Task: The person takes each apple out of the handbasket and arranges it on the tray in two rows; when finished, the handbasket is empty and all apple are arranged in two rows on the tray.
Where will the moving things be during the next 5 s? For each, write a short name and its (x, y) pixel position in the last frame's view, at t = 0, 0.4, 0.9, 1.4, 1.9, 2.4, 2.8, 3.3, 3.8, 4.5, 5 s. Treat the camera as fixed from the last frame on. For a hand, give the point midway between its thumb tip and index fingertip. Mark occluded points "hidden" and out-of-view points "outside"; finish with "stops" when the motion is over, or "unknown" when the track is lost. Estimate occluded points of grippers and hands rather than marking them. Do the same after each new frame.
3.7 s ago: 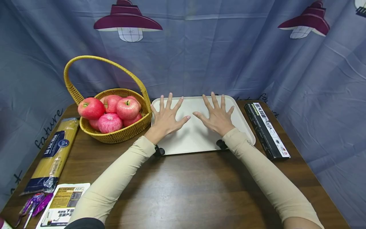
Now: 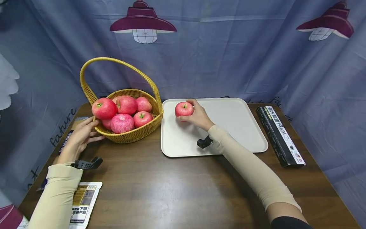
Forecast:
red apple: (184, 109) (180, 105) stops
pink streaked apple: (122, 123) (122, 123) (122, 123) (122, 123) (122, 123) (120, 122) (120, 122) (120, 122) (120, 119) (124, 119) (175, 112)
right hand: (185, 109) (182, 104) (180, 100) (156, 114) (129, 121) (122, 122) (121, 122) (123, 121) (121, 118) (124, 118) (176, 111)

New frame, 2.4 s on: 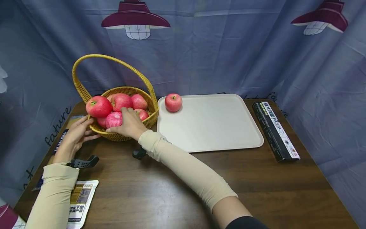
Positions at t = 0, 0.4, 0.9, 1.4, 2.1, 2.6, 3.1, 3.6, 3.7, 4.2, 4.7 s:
pink streaked apple: (116, 120) (115, 120) (115, 120) (115, 118) (118, 117) (170, 110) (190, 101) stops
right hand: (117, 120) (116, 121) (117, 119) (115, 116) (118, 116) (171, 108) (193, 99) (194, 98) (194, 99) (195, 99) (191, 95)

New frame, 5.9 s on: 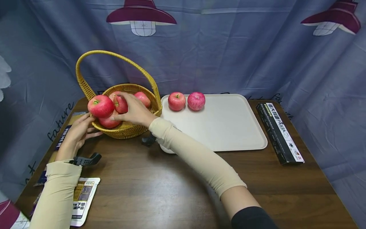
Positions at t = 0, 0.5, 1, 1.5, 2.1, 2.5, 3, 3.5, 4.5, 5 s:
red apple: (101, 106) (98, 105) (98, 105) (98, 105) (133, 112) (185, 106) (224, 95) (218, 98) (215, 100) (215, 100)
right hand: (115, 105) (97, 104) (100, 105) (100, 104) (135, 111) (188, 106) (228, 94) (223, 96) (220, 99) (222, 96)

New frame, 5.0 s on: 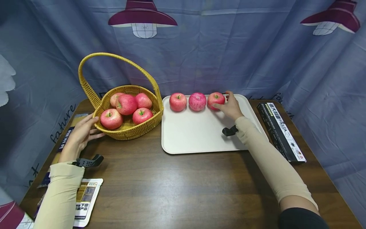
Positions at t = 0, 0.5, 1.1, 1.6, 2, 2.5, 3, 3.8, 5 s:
red apple: (126, 104) (126, 104) (126, 104) (124, 105) (124, 106) (123, 107) (121, 109) (207, 112) (237, 101)
right hand: (223, 97) (184, 109) (135, 110) (121, 105) (124, 104) (123, 105) (122, 108) (210, 113) (242, 98)

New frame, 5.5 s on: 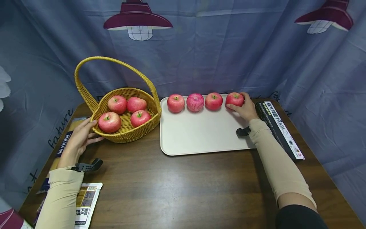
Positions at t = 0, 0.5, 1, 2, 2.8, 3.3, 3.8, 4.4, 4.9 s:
red apple: (141, 118) (141, 118) (141, 118) (138, 118) (134, 118) (133, 115) (130, 114) (151, 115) (178, 113)
right hand: (239, 98) (238, 89) (193, 106) (139, 121) (137, 120) (135, 116) (131, 114) (151, 117) (178, 112)

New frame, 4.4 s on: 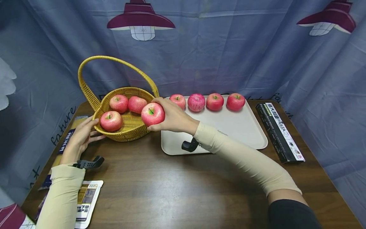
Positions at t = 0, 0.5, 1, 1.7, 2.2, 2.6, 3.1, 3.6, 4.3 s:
red apple: (153, 114) (179, 113) (179, 116) stops
right hand: (152, 116) (179, 112) (180, 116) (180, 118) (181, 115) (171, 119) (128, 119) (116, 112) (111, 119)

